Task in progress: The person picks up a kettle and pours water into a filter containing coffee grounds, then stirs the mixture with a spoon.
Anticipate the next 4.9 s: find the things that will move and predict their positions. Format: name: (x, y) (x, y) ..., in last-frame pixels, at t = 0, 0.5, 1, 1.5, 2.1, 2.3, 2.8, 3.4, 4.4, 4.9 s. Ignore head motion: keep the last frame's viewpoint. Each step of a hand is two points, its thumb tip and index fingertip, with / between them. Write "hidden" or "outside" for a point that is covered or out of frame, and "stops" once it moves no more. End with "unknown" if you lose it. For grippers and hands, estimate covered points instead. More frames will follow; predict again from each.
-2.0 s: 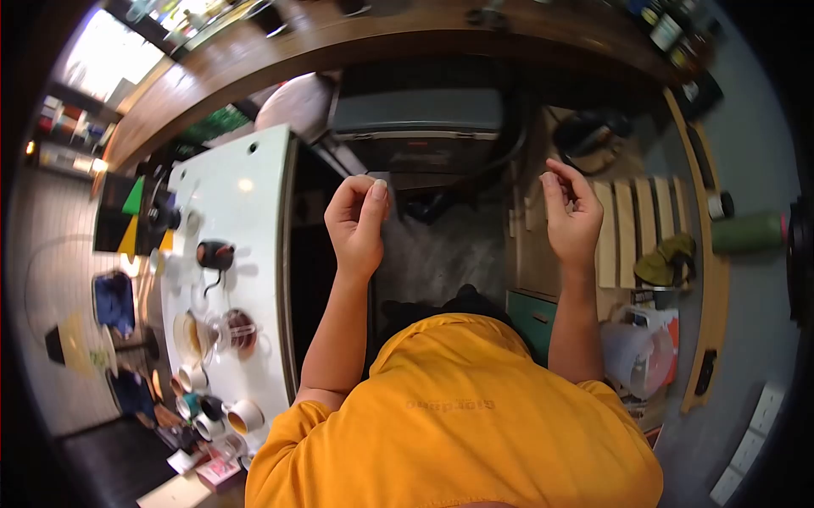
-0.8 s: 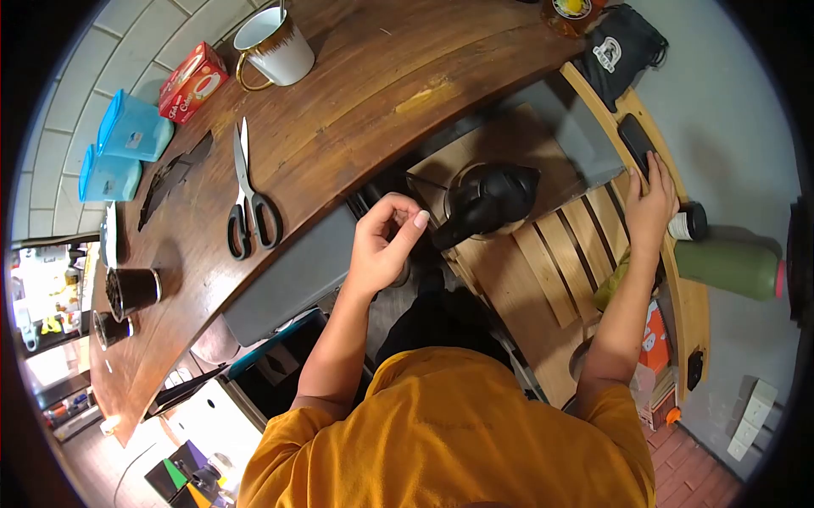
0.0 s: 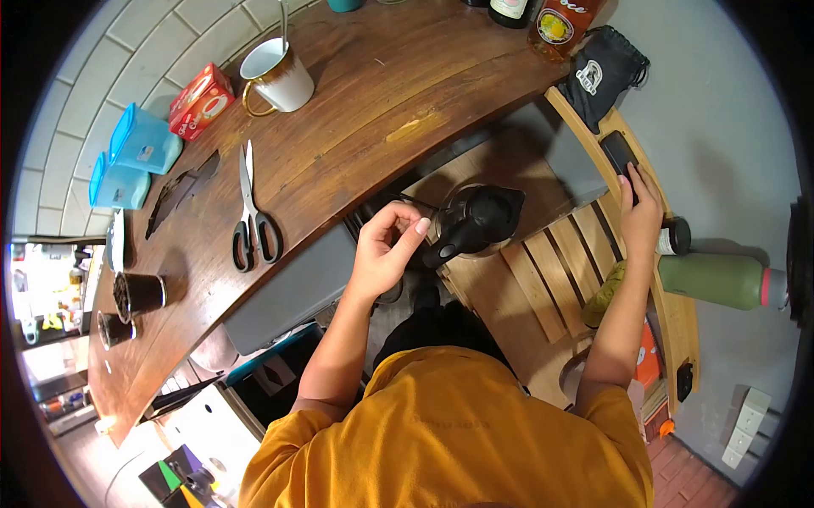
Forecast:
left hand: (424, 226)/(422, 227) (399, 269)/(397, 272) (302, 419)/(303, 420) outside outside outside outside stops
right hand: (625, 178)/(633, 165) (631, 192)/(638, 187) (490, 225)/(489, 216) (241, 493)/(240, 490) outside outside outside outside stops

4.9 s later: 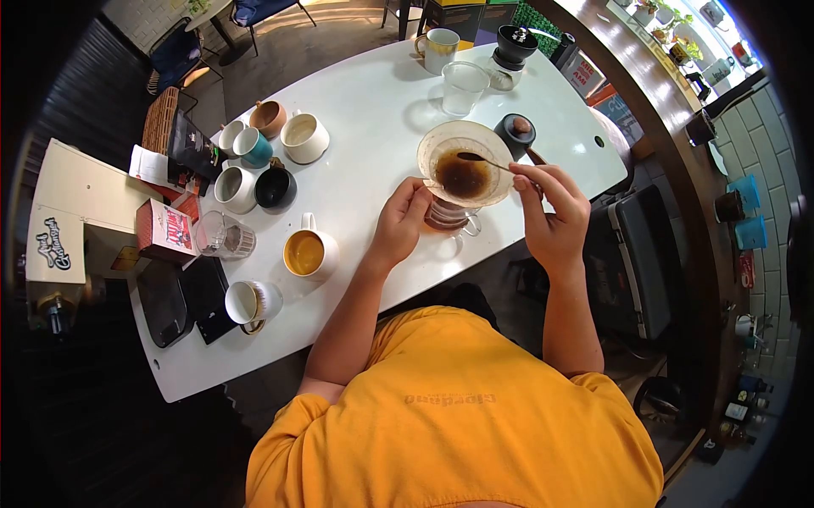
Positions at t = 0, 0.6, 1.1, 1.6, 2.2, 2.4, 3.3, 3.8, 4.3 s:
metal spoon: (493, 164) (502, 154) (508, 155) (495, 184) (499, 190) (495, 190) (491, 175) (501, 172) (507, 167)
right hand: (517, 179)/(515, 166) (524, 174)/(523, 161) (528, 175)/(526, 162) (514, 191)/(512, 182) (524, 198)/(522, 188) (517, 199)/(516, 189) (513, 189)/(511, 179) (525, 189)/(522, 176) (528, 185)/(528, 170)

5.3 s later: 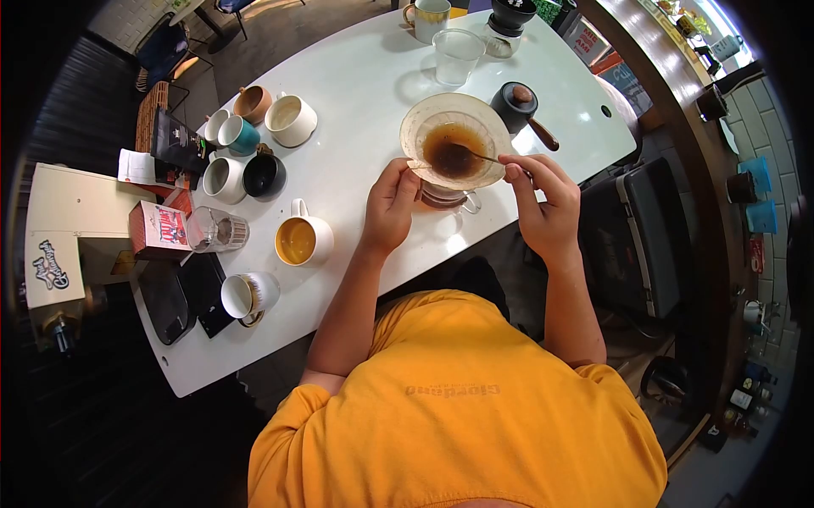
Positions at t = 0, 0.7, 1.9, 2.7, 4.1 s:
right hand: (510, 169)/(507, 158) (511, 177)/(505, 168) (529, 182)/(519, 172) (531, 182)/(527, 169) (517, 178)/(513, 167)

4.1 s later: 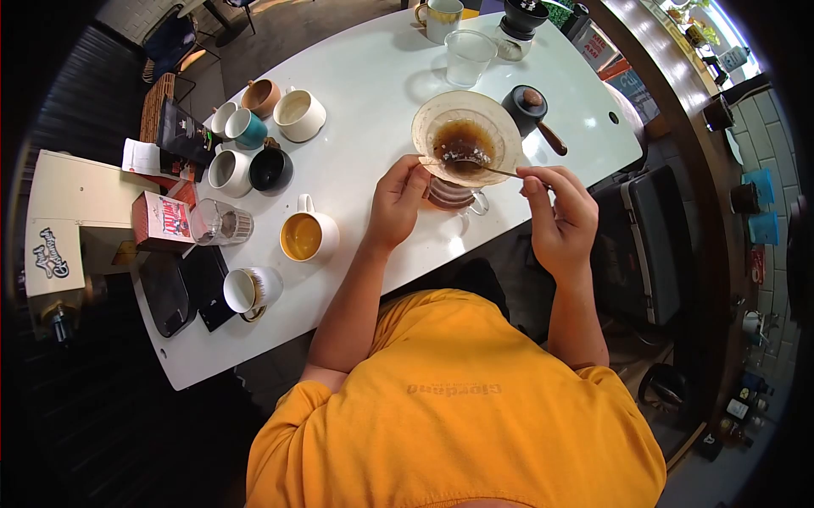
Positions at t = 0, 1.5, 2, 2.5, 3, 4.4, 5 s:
metal spoon: (495, 170) (491, 161) (489, 170) (496, 164) (507, 151) (496, 167) (498, 170)
right hand: (529, 181)/(525, 170) (520, 166)/(516, 160) (523, 184)/(517, 176) (539, 176)/(530, 166) (551, 174)/(544, 161) (527, 172)/(520, 165) (539, 184)/(532, 173)

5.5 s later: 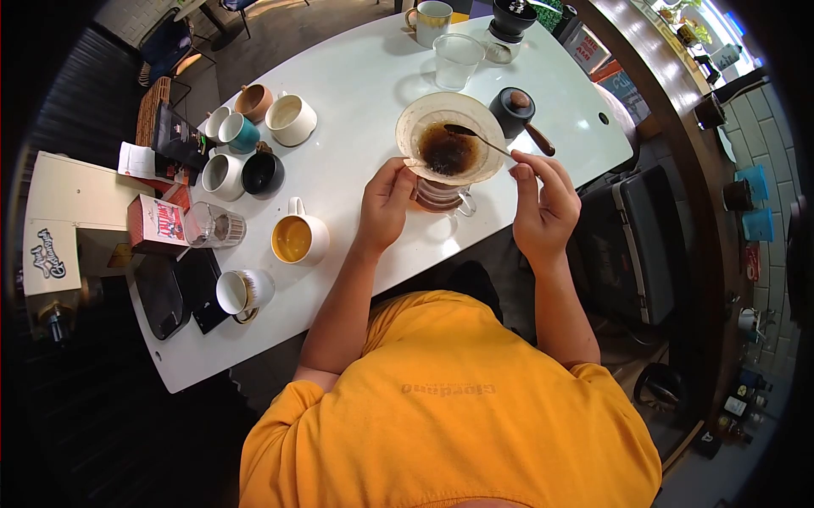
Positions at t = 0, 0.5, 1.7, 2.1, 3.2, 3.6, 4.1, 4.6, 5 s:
metal spoon: (491, 145) (473, 158) (487, 157) (493, 145) (477, 158) stops
right hand: (519, 167)/(518, 154) (499, 169)/(498, 160) (537, 166)/(525, 156) (544, 167)/(537, 154) (509, 157)/(503, 151) (525, 153)/(516, 144) (506, 147)/(503, 140) (502, 155)/(500, 145) (501, 157)/(497, 149)

